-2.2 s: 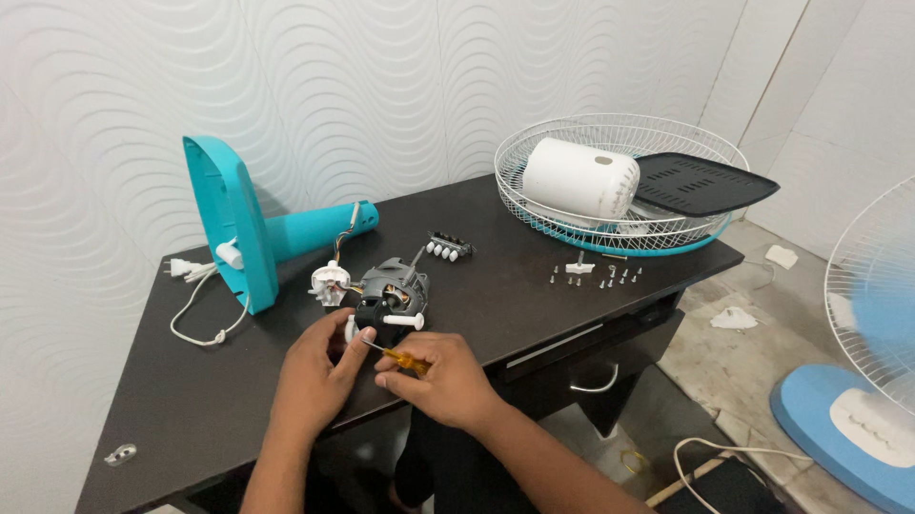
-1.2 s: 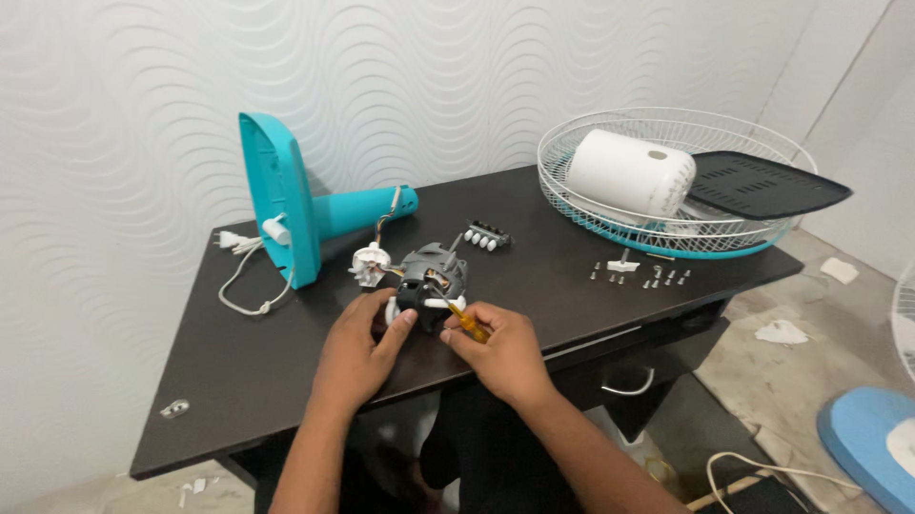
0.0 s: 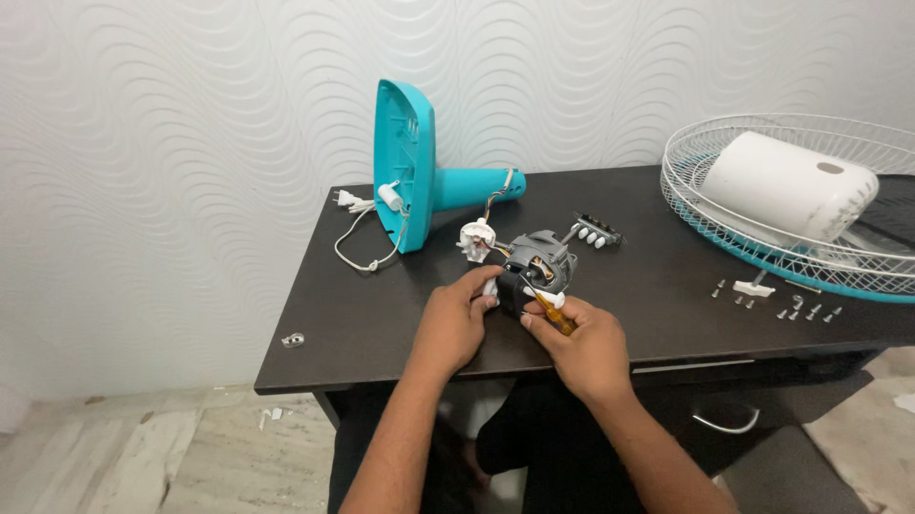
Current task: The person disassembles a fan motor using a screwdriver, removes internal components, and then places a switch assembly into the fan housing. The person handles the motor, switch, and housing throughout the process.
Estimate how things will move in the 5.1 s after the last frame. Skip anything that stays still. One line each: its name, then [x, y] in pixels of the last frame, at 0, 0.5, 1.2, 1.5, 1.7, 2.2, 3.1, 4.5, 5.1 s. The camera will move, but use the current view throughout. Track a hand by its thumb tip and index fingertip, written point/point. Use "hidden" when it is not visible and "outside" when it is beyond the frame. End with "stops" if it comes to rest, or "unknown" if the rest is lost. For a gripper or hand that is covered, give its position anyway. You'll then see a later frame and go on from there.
yellow-handled screwdriver: [552, 311] [552, 312] [555, 317] [552, 315] [546, 315] [552, 319] [624, 337] [617, 344] [612, 347]
grey fan motor with black gearbox: [535, 270] [537, 272] [541, 276] [542, 276] [542, 277] [545, 278] [537, 274] [538, 220] [550, 221]
left hand: [493, 299]/[499, 268] [494, 300]/[499, 272] [498, 305]/[499, 279] [508, 318]/[501, 276] [519, 332]/[505, 269] [509, 324]/[508, 274] [523, 313]/[496, 274] [540, 179]/[505, 214] [556, 188]/[513, 223]
right hand: [526, 320]/[534, 311] [524, 323]/[535, 309] [533, 326]/[536, 317] [530, 324]/[538, 324] [526, 324]/[538, 326] [526, 327]/[537, 326] [589, 346]/[593, 346] [586, 349]/[589, 346] [583, 350]/[586, 348]

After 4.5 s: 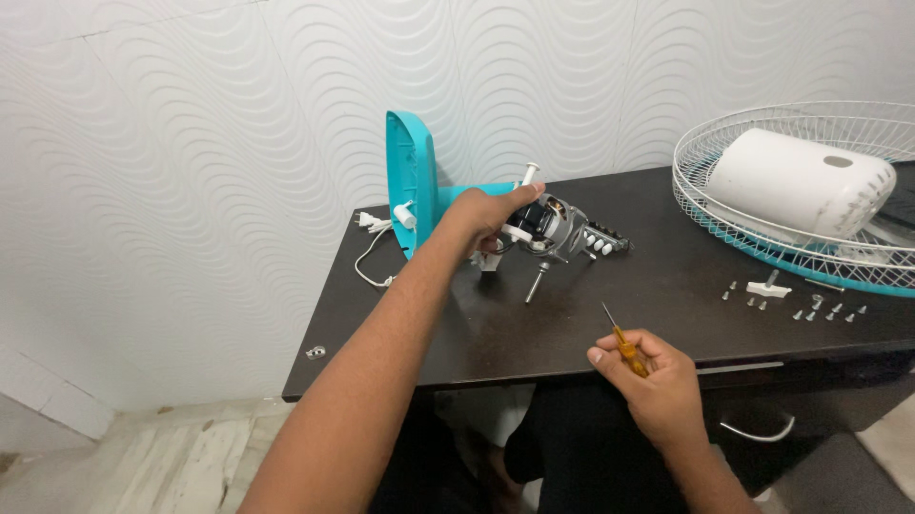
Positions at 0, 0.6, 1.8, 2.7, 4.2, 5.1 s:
yellow-handled screwdriver: [626, 347] [622, 350] [620, 348] [662, 322] [630, 297] [630, 304]
grey fan motor with black gearbox: [543, 227] [554, 228] [574, 253] [568, 270] [558, 275] [559, 274]
white wired switch assembly: [488, 257] [488, 261] hidden [496, 236] [466, 248] [466, 248]
left hand: [542, 187]/[512, 223] [557, 195]/[519, 232] [586, 270]/[532, 275] [578, 317]/[541, 262] [566, 318]/[520, 290] [567, 320]/[524, 291]
right hand: [594, 353]/[598, 350] [593, 354]/[596, 352] [593, 355]/[597, 353] [635, 322]/[640, 320] [608, 302]/[614, 332] [602, 313]/[613, 324]

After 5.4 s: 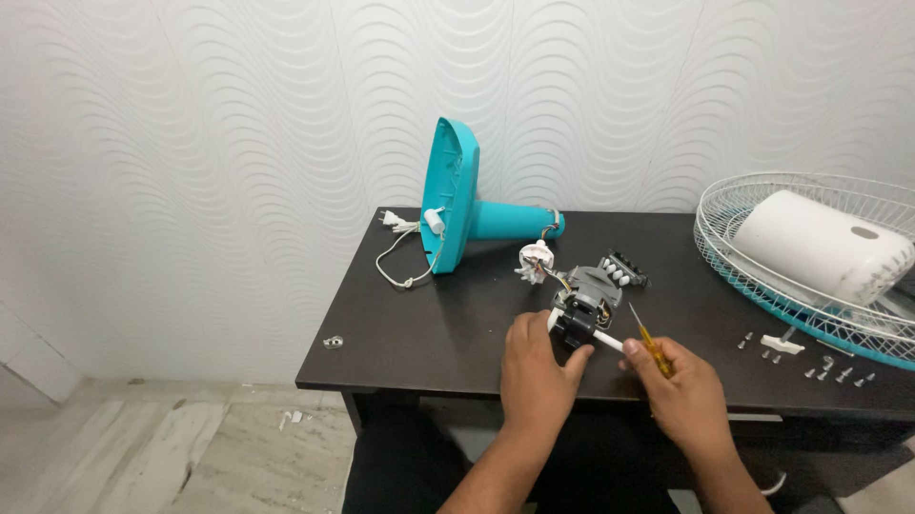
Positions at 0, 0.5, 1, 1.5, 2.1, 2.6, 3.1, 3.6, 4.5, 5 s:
yellow-handled screwdriver: [650, 344] [653, 342] [650, 342] [651, 344] [662, 334] [674, 324] [670, 320] [667, 322] [665, 322] [658, 324]
white wired switch assembly: [535, 261] [535, 261] [535, 261] [535, 261] [535, 261] [535, 261] [522, 271] [517, 277] [519, 276] [533, 266]
left hand: [592, 351]/[548, 312] [590, 351]/[547, 313] [589, 349]/[544, 310] [589, 350]/[545, 313] [600, 353]/[557, 315] [537, 322]/[504, 285] [560, 331]/[508, 259] [567, 349]/[511, 267] [530, 290]/[516, 286] [533, 269]/[526, 295]
right hand: [628, 345]/[629, 362] [630, 343]/[631, 371] [629, 343]/[630, 371] [628, 345]/[631, 366] [641, 337]/[639, 363] [656, 331]/[649, 350] [651, 329]/[647, 353] [651, 329]/[647, 352] [650, 329]/[646, 344] [646, 332]/[644, 351]

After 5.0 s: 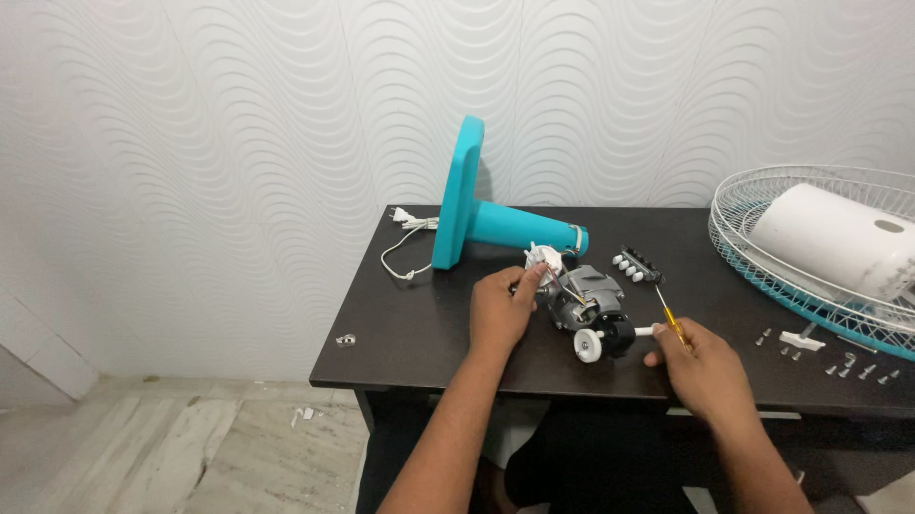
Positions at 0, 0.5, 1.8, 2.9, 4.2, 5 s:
yellow-handled screwdriver: [671, 318] [668, 319] [668, 325] [659, 331] [631, 366] [628, 362]
grey fan motor with black gearbox: [592, 308] [588, 309] [587, 311] [590, 305] [572, 301] [575, 301]
white wired switch assembly: [543, 261] [537, 264] [537, 267] [564, 263] stops
left hand: [543, 264]/[536, 290] [542, 300]/[541, 284] [547, 291]/[535, 278] [581, 308]/[552, 267] [462, 270]/[477, 277] [554, 290]/[542, 289]
right hand: [658, 326]/[655, 346] [656, 330]/[654, 354] [655, 332]/[654, 356] [645, 341]/[648, 361] [651, 372]/[644, 371] [647, 361]/[643, 366]

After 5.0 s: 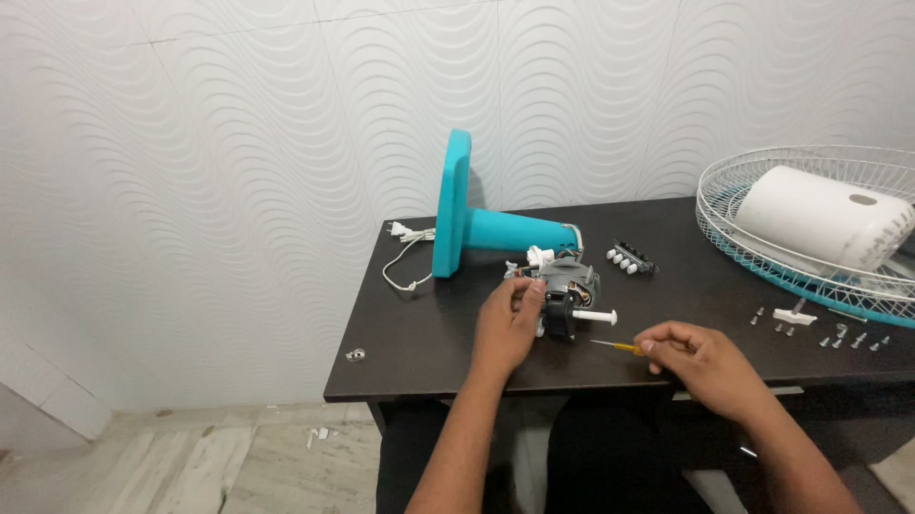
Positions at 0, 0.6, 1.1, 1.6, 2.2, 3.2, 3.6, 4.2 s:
yellow-handled screwdriver: [626, 347] [639, 350] [613, 360] [609, 357] [610, 355] [612, 344] [608, 349] [604, 349]
left hand: [545, 284]/[534, 285] [549, 299]/[535, 284] [558, 302]/[536, 288] [562, 301]/[537, 287] [564, 307]/[537, 289] stops
right hand: [643, 343]/[641, 349] [636, 358]/[638, 349] [610, 361]/[610, 355] [607, 360]/[606, 350] [617, 364]/[625, 352] [628, 349]/[628, 344] [626, 346]/[635, 365] [617, 341]/[621, 344]

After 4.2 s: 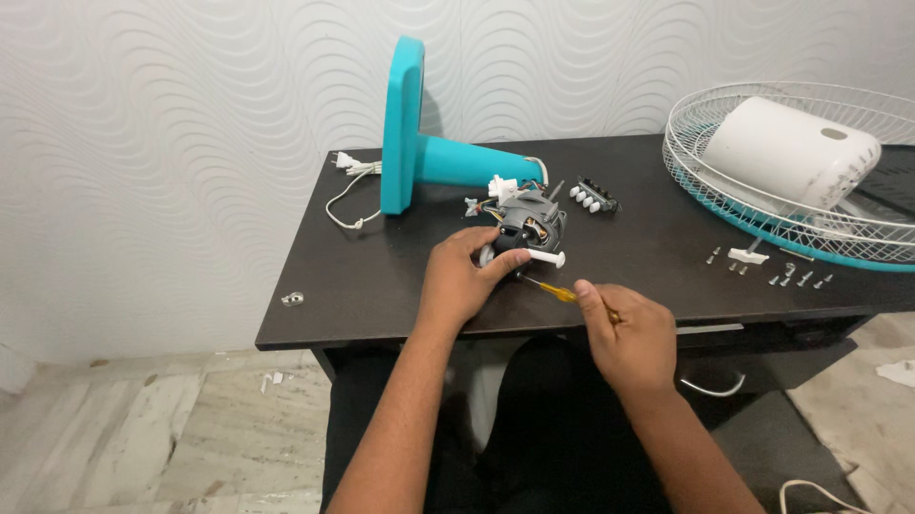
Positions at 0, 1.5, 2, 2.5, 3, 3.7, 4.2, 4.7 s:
yellow-handled screwdriver: [563, 293] [561, 296] [544, 299] [549, 314] [534, 304] [540, 307] [527, 295] [528, 297]
left hand: [526, 255]/[496, 231] [512, 236]/[495, 242] [524, 243]/[500, 244] [532, 247]/[495, 244] [520, 230]/[508, 246] [520, 227]/[500, 238] stops
right hand: [577, 284]/[581, 288] [571, 309]/[571, 292] [557, 304]/[554, 295] [544, 325]/[550, 309] [538, 328]/[541, 303] [536, 312]/[533, 294] [535, 320]/[534, 294] [537, 307]/[532, 294]

